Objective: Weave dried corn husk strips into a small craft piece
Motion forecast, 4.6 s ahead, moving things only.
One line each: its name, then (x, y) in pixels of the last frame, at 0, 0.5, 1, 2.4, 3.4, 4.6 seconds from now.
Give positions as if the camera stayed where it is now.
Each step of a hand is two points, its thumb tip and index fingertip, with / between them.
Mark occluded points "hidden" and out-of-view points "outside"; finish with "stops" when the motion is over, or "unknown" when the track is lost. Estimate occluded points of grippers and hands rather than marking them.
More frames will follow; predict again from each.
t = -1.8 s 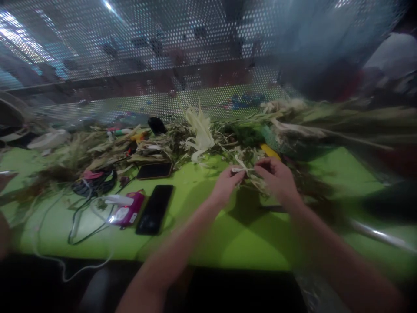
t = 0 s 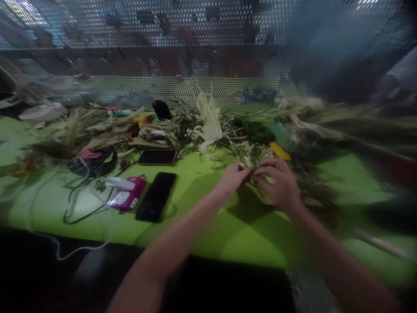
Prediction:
yellow-handled scissors: (289, 210) (289, 210) hidden (282, 197) (282, 197) (278, 213)
right hand: (256, 175)/(256, 173) (275, 169)/(273, 165) unknown

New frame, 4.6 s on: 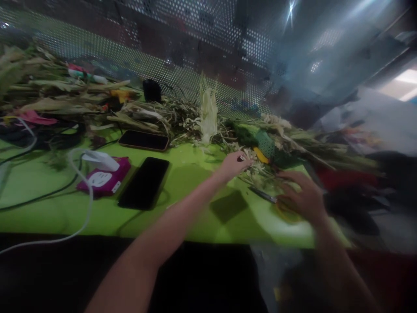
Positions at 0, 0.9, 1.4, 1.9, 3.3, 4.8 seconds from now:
right hand: (280, 184)/(277, 177) (253, 163)/(255, 161) (254, 164)/(253, 166) (250, 171)/(247, 166) (245, 174)/(243, 169) (260, 163)/(258, 160)

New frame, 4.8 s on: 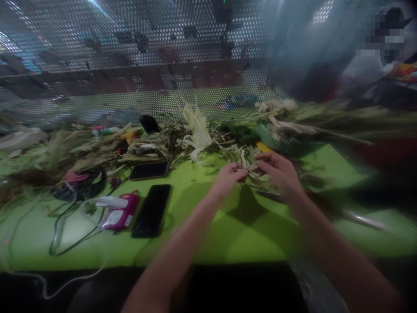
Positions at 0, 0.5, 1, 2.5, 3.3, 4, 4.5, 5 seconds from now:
small woven corn husk piece: (248, 169) (245, 168) (246, 170) (242, 171) (245, 178) (248, 174) stops
left hand: (250, 172)/(247, 173) (247, 174)/(245, 174) (246, 177)/(247, 173) (246, 176)/(244, 179) (247, 186)/(242, 188) (252, 181)/(248, 175) (250, 175)/(246, 174) (248, 174)/(244, 169)
right hand: (256, 164)/(255, 161) (252, 172)/(248, 171) (250, 173)/(249, 173) (250, 172)/(248, 172) (251, 178)/(244, 177) (252, 175)/(255, 174) (253, 172)/(250, 171) (253, 172)/(248, 171)

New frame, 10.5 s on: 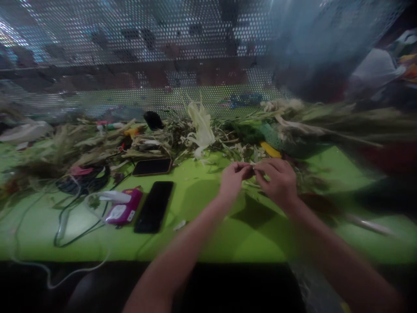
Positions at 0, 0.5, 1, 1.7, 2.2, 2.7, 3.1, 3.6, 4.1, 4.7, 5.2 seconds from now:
left hand: (253, 166)/(250, 167) (251, 167)/(246, 164) (249, 170)/(246, 164) (251, 177)/(255, 165) (252, 175)/(252, 163) (250, 175)/(252, 161) (249, 178)/(254, 159) (249, 175)/(249, 161) (250, 175)/(248, 167) (253, 170)/(251, 179) (250, 165)/(253, 170)
right hand: (258, 171)/(254, 171) (256, 171)/(252, 169) (260, 167)/(260, 167) (260, 166)/(260, 167) (254, 169)/(257, 169) (250, 171)/(253, 168) (251, 173)/(254, 173) (255, 168)/(253, 168) (250, 172)/(252, 168) (253, 169)/(255, 159) (261, 165)/(264, 161)

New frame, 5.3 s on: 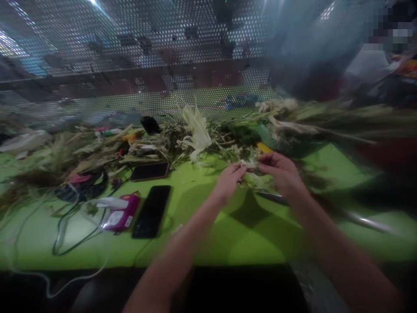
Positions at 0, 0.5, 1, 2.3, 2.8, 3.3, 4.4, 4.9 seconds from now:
small woven corn husk piece: (248, 164) (252, 172) (252, 175) (246, 168) (247, 170) (245, 169) (242, 168) (245, 169)
left hand: (247, 167)/(251, 171) (252, 175)/(256, 179) (251, 181)/(254, 186) (251, 171)/(249, 171) (254, 173)/(252, 176) (250, 172)/(248, 173) (245, 168)/(244, 172) (250, 177)/(248, 170)
right hand: (257, 165)/(258, 161) (258, 164)/(260, 165) (253, 171)/(255, 171) (254, 167)/(256, 169) (253, 168)/(254, 169) (253, 165)/(253, 168) (248, 174)/(245, 172) (256, 166)/(255, 167)

